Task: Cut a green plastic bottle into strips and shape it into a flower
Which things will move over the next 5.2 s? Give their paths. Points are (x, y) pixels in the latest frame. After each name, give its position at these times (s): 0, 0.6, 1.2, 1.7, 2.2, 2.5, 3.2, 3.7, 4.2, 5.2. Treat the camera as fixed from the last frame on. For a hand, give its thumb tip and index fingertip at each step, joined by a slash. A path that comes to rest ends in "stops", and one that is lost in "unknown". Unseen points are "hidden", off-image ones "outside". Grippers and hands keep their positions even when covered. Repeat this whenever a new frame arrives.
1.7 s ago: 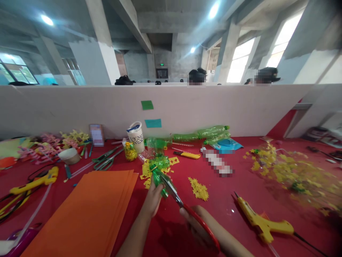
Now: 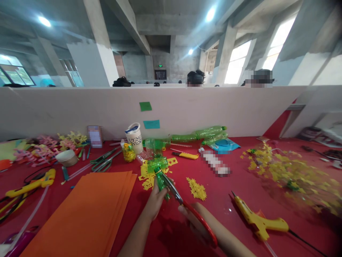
green plastic bottle top: (162, 182) (149, 180) (155, 181) (156, 180) (156, 180) (155, 180) (157, 183) (159, 183) (158, 183) (163, 185)
left hand: (167, 187)/(164, 174) (150, 178)/(150, 171) (154, 175)/(158, 173) (156, 176)/(159, 173) (156, 176)/(159, 173) (155, 176)/(157, 172) (152, 175)/(160, 174) (155, 176)/(163, 175) (154, 176)/(161, 174) (160, 179)/(166, 177)
right hand: (178, 205)/(187, 225) (180, 212)/(191, 223) (184, 211)/(192, 227) (183, 211)/(189, 231) (182, 208)/(190, 229) (178, 210)/(191, 229) (178, 207)/(187, 229) (180, 206)/(185, 229) (179, 207)/(187, 230) (182, 203)/(184, 227)

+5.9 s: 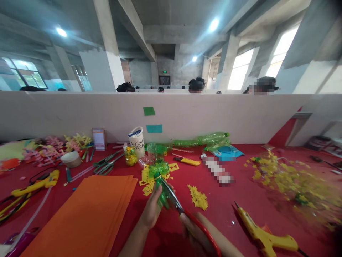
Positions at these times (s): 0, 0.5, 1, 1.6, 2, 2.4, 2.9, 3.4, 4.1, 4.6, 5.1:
green plastic bottle top: (162, 193) (164, 194) (159, 189) (153, 185) (154, 185) (159, 186) (158, 186) (159, 187) (156, 185) (160, 187) (161, 187)
left hand: (162, 186)/(168, 184) (161, 186)/(168, 184) (155, 181)/(159, 176) (153, 181)/(156, 177) (151, 180)/(155, 175) (157, 182)/(159, 175) (157, 181)/(159, 175) (159, 183)/(158, 176) (153, 179)/(153, 173) (155, 182)/(154, 175) (159, 185)/(155, 177)

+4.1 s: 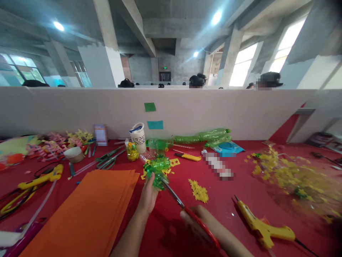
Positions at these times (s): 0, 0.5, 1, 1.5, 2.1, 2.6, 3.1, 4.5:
green plastic bottle top: (157, 179) (161, 181) (162, 182) (161, 180) (165, 183) (168, 185) (168, 185) (157, 165)
left hand: (155, 174)/(155, 168) (156, 176)/(156, 170) (161, 179)/(156, 171) (161, 177)/(155, 169) (161, 177)/(161, 170) (163, 178)/(168, 173) (163, 178)/(168, 173) (151, 160)/(158, 158)
right hand: (180, 210)/(189, 227) (180, 209)/(191, 228) (182, 206)/(189, 227) (181, 205)/(188, 228) (181, 206)/(191, 227) (183, 202)/(189, 224) (183, 202)/(190, 225) unknown

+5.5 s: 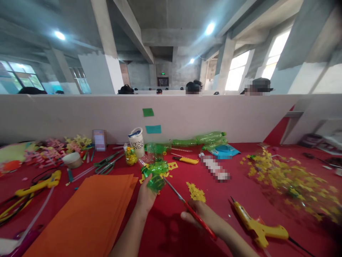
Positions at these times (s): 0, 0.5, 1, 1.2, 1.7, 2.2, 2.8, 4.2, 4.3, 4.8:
right hand: (181, 215)/(194, 218) (181, 217)/(196, 222) (185, 202)/(190, 225) (182, 207)/(189, 226) (180, 208)/(188, 224) (179, 215)/(191, 222) (179, 213)/(190, 225) (179, 211)/(190, 229) stops

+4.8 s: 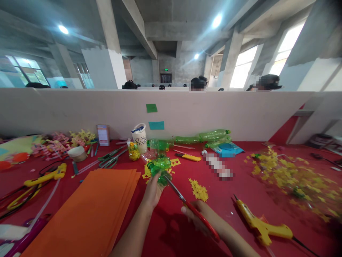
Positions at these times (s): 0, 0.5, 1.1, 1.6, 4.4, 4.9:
green plastic bottle top: (161, 176) (160, 176) (158, 175) (162, 176) (168, 178) (157, 174)
left hand: (162, 172)/(163, 171) (163, 172)/(162, 170) (161, 173)/(160, 170) (164, 175)/(164, 170) (173, 183)/(169, 171) (151, 168)/(158, 165)
right hand: (183, 206)/(193, 223) (181, 208)/(194, 222) (180, 204)/(189, 223) (180, 203)/(190, 221) (181, 201)/(187, 217) (183, 205)/(191, 223)

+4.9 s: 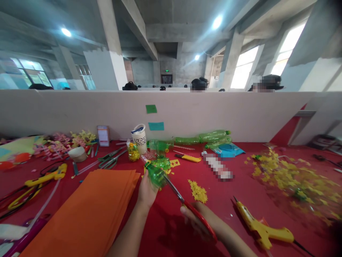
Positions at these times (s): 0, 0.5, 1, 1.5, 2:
left hand: (150, 169)/(157, 166) (158, 172)/(162, 169) (156, 171)/(158, 169) (158, 171)/(158, 168) (161, 172)/(160, 168)

